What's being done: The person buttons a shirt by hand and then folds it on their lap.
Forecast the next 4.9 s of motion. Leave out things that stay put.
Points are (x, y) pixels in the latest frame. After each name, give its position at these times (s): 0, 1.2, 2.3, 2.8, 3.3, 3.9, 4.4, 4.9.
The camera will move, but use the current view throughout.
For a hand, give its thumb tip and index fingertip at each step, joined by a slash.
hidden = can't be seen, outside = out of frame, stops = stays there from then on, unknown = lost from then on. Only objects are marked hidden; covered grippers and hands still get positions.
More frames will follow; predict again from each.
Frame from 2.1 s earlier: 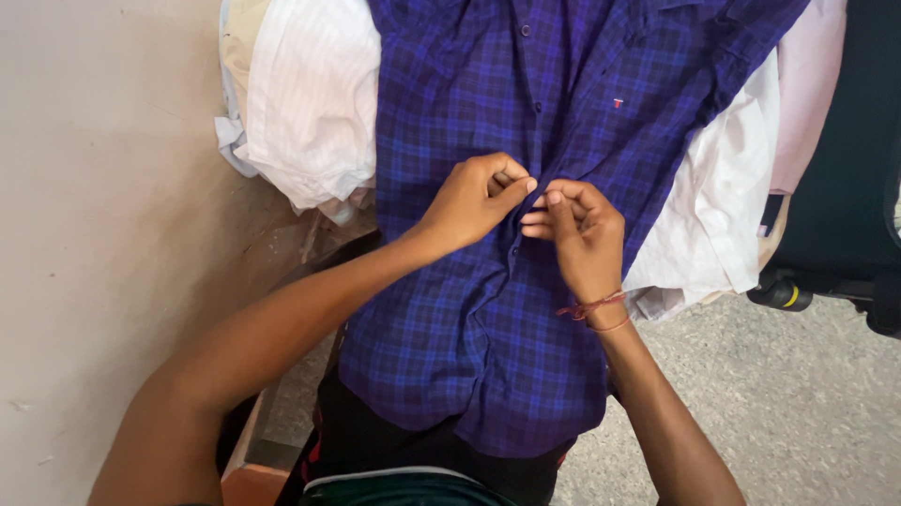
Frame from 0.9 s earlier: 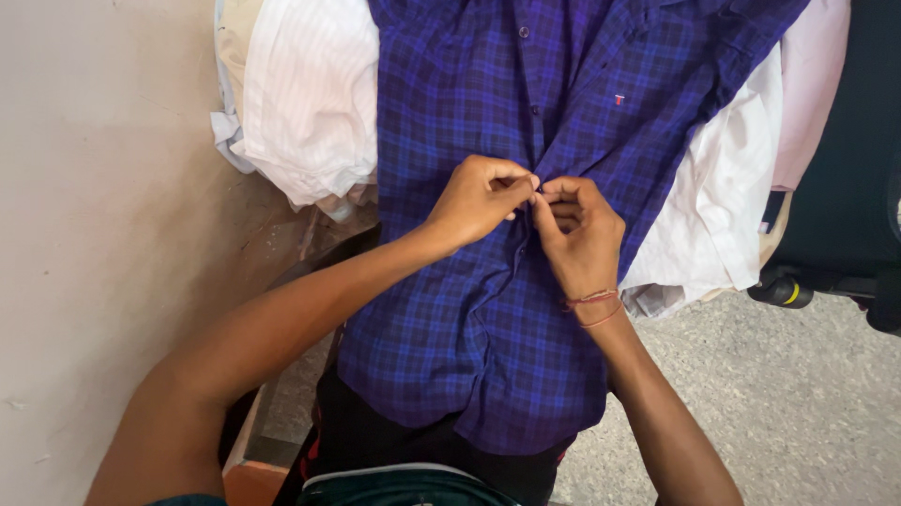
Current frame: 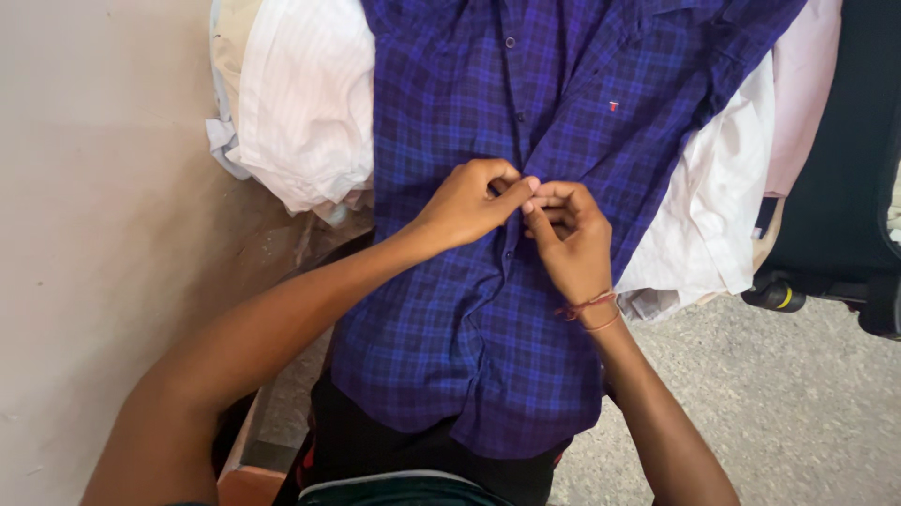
purple plaid short-sleeved shirt: (507, 200) (506, 177) (508, 174) (510, 179) stops
left hand: (533, 184)/(523, 195) (537, 91)/(532, 102) (528, 95)/(532, 95) (535, 99)/(533, 106) (530, 104)/(532, 107) (533, 110)/(533, 110) stops
right hand: (527, 206)/(538, 190) (574, 90)/(602, 72) (572, 98)/(586, 64) (546, 109)/(551, 97) (551, 112)/(554, 97) (549, 114)/(552, 98) (552, 116)/(548, 98) (541, 120)/(546, 105)

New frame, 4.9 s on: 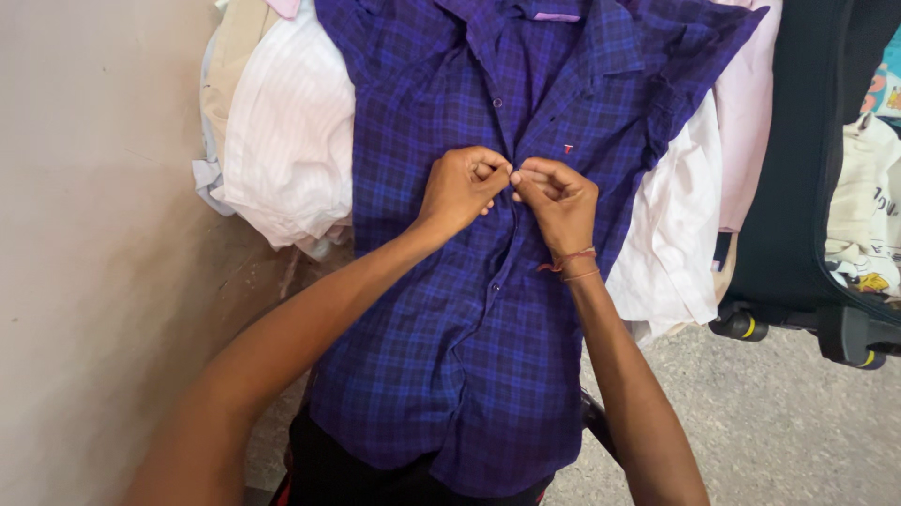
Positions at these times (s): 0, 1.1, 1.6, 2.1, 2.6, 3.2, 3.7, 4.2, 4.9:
left hand: (511, 171)/(509, 170) (506, 160)/(508, 166) (510, 164)/(511, 170) (495, 141)/(499, 148) (500, 89)/(499, 105) (529, 94)/(523, 97) (529, 99)/(523, 102) stops
right hand: (518, 177)/(523, 163) (516, 173)/(519, 163) (523, 167)/(519, 164) (535, 157)/(526, 154) (551, 99)/(547, 114) (541, 104)/(544, 98) (534, 113)/(540, 103) (537, 114)/(541, 99) (531, 104)/(535, 103)

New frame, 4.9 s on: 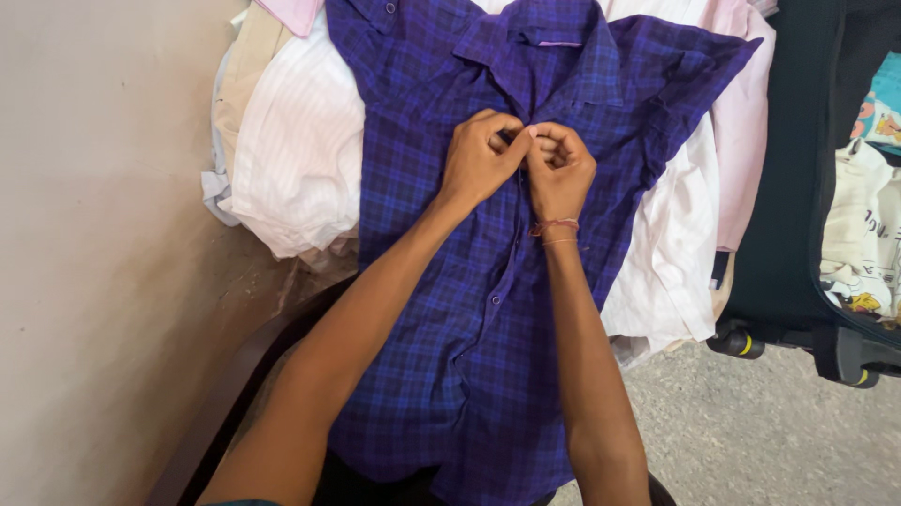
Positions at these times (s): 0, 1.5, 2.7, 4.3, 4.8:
purple plaid short-sleeved shirt: (491, 246) (495, 246) (493, 229) (495, 217) (502, 215)
left hand: (529, 128)/(520, 129) (530, 113)/(521, 121) outside unknown
right hand: (529, 131)/(533, 129) (549, 130)/(550, 122) (596, 15)/(603, 3) (785, 24)/(786, 9) (576, 53)/(571, 14)

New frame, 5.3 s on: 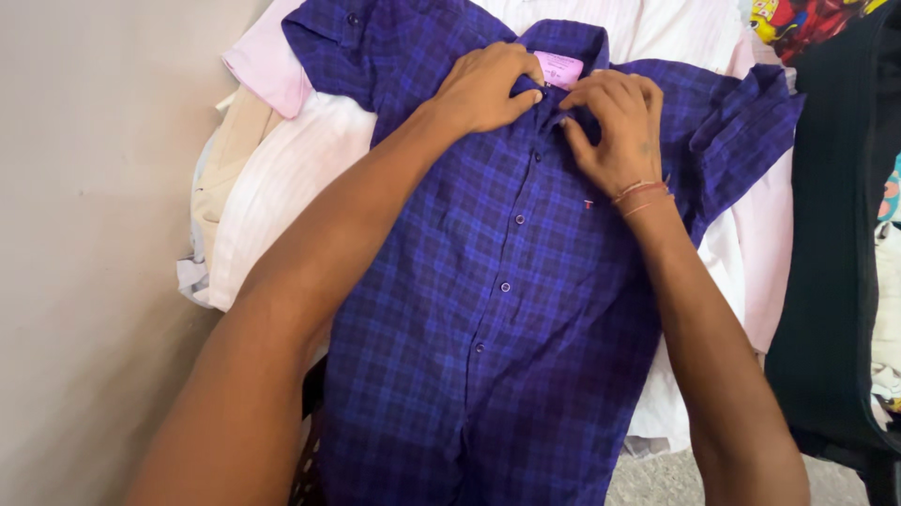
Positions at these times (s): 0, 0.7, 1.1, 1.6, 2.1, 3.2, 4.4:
purple plaid short-sleeved shirt: (504, 287) (499, 288) (498, 292) (490, 300) stops
left hand: (536, 102)/(534, 82) (528, 87)/(527, 75) (525, 85)/(524, 83) (513, 96)/(521, 86) (526, 95)/(526, 79) (532, 85)/(526, 48) (532, 94)/(528, 56)
right hand: (565, 123)/(569, 107) (542, 102)/(547, 90) (535, 96)/(540, 83) (533, 101)/(540, 88) (530, 101)/(539, 89) (542, 87)/(546, 80) (549, 85)/(553, 75)

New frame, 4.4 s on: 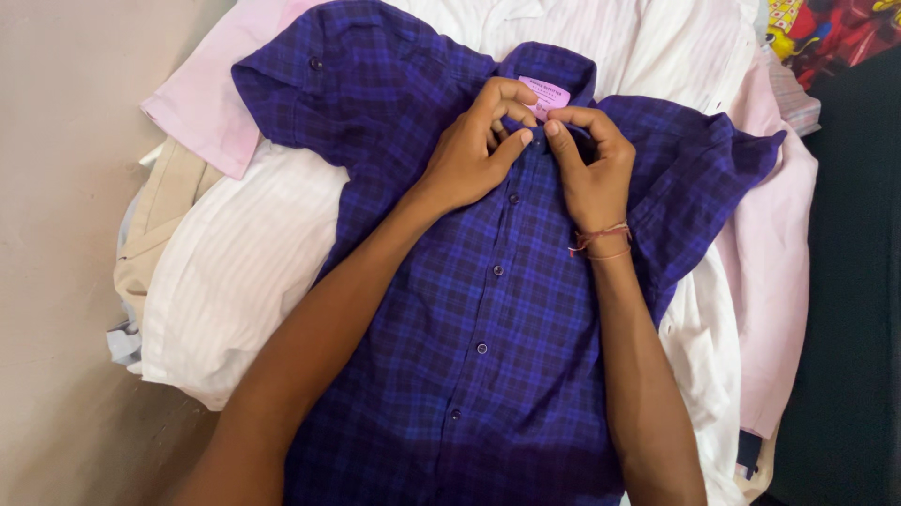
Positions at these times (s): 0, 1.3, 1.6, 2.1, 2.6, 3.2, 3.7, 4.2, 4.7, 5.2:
purple plaid short-sleeved shirt: (481, 347) (482, 320) (486, 301) (496, 289) (500, 293) (489, 302) (489, 302) (506, 313) (518, 282) (525, 297)
left hand: (530, 137)/(526, 95) (493, 79)/(502, 53) (485, 58)/(504, 43) (380, 2)/outside unknown
right hand: (550, 126)/(555, 115) (585, 101)/(588, 87) (600, 109)/(603, 64) (691, 118)/(725, 112) (796, 93)/(785, 96) (516, 248)/(545, 188) (435, 290)/(467, 222) (319, 115)/(338, 102) (207, 16)/outside outside

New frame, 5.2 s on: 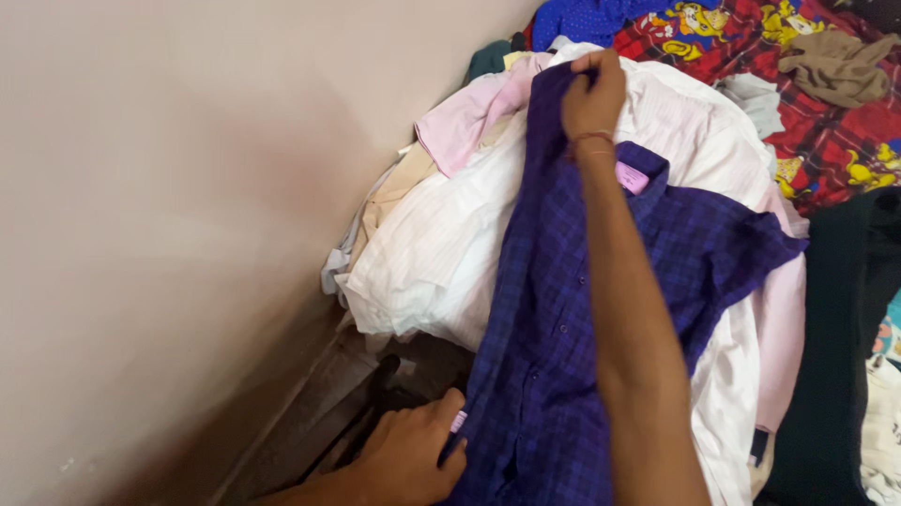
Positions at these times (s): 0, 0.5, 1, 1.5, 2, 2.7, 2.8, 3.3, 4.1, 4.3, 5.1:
purple plaid short-sleeved shirt: (591, 335) (578, 334) (582, 338) (590, 336) (595, 327) (583, 347) (579, 347) (585, 367) (570, 376) (572, 384) (555, 372)
left hand: (462, 451)/(455, 411) (455, 504)/(489, 436) outside outside (485, 484)/(502, 468) (459, 492)/(448, 449) (456, 500)/(448, 465) outside/(413, 467) outside outside outside
right hand: (587, 78)/(588, 61) (621, 176)/(639, 141) (626, 188)/(628, 145) (568, 176)/(588, 140) (591, 240)/(611, 206) outside outside outside outside outside/(677, 468) (710, 294)/(758, 273)

